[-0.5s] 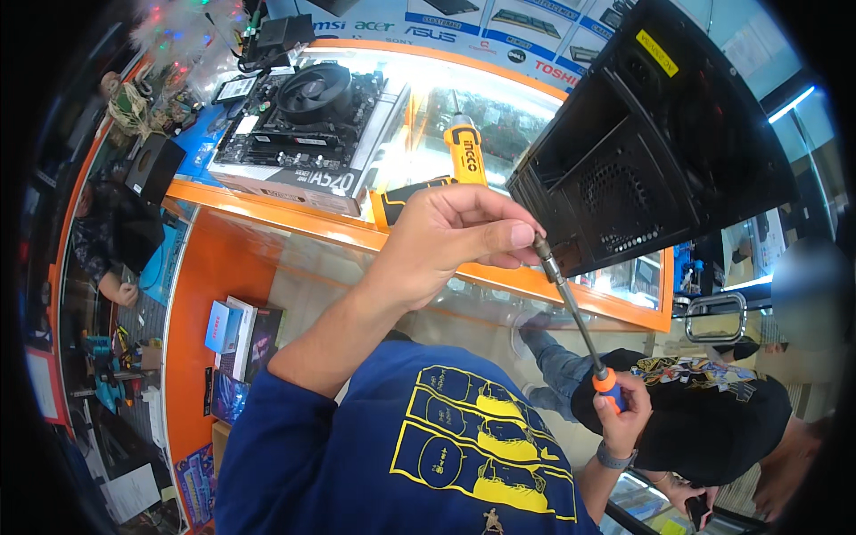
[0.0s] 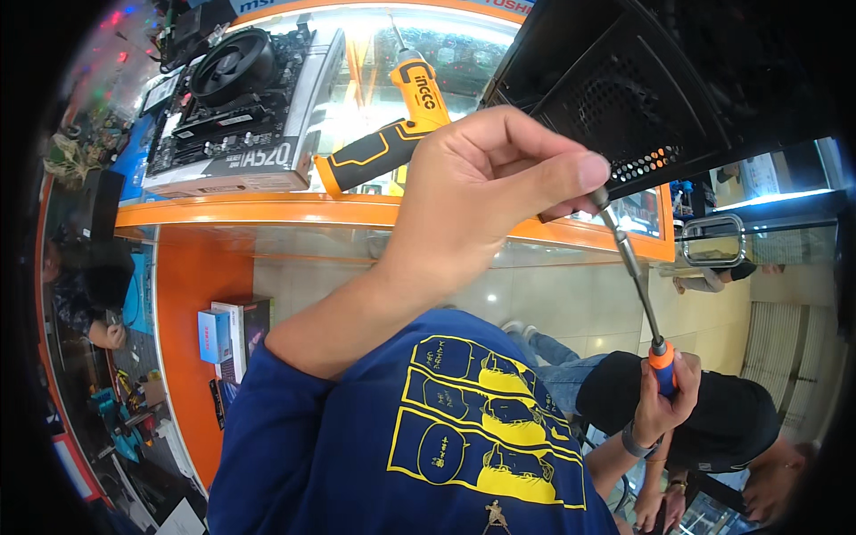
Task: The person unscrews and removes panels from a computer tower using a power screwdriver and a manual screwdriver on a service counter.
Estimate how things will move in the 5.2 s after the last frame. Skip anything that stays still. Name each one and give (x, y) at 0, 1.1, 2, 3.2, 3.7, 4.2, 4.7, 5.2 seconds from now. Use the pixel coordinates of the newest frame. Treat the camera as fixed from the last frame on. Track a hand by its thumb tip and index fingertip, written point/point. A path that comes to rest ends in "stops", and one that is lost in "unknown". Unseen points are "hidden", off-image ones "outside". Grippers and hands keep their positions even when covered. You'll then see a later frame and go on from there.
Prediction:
orange and blue manual screwdriver: (651, 321) (744, 216) (749, 206) (767, 218) (764, 212) (764, 210) (768, 213) (773, 213)
left hand: (592, 173)/(580, 170) outside outside outside stops
right hand: (645, 365)/(673, 354) (734, 261)/(751, 237) (742, 252)/(759, 227) (786, 245)/(765, 237) (796, 244)/(761, 231) (781, 244)/(759, 233) (788, 246)/(758, 241) (796, 242)/(762, 244)

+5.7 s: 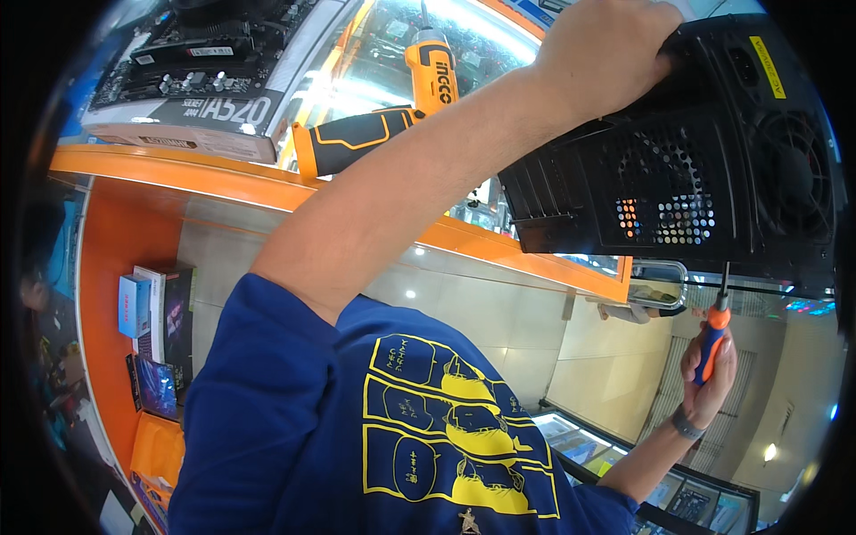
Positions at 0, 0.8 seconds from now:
orange and blue manual screwdriver: (721, 308) (571, 302)
black computer tower case: (675, 160) (645, 109)
left hand: (671, 50)/(666, 29) outside
right hand: (729, 336)/(704, 318) (601, 360)/(584, 341)

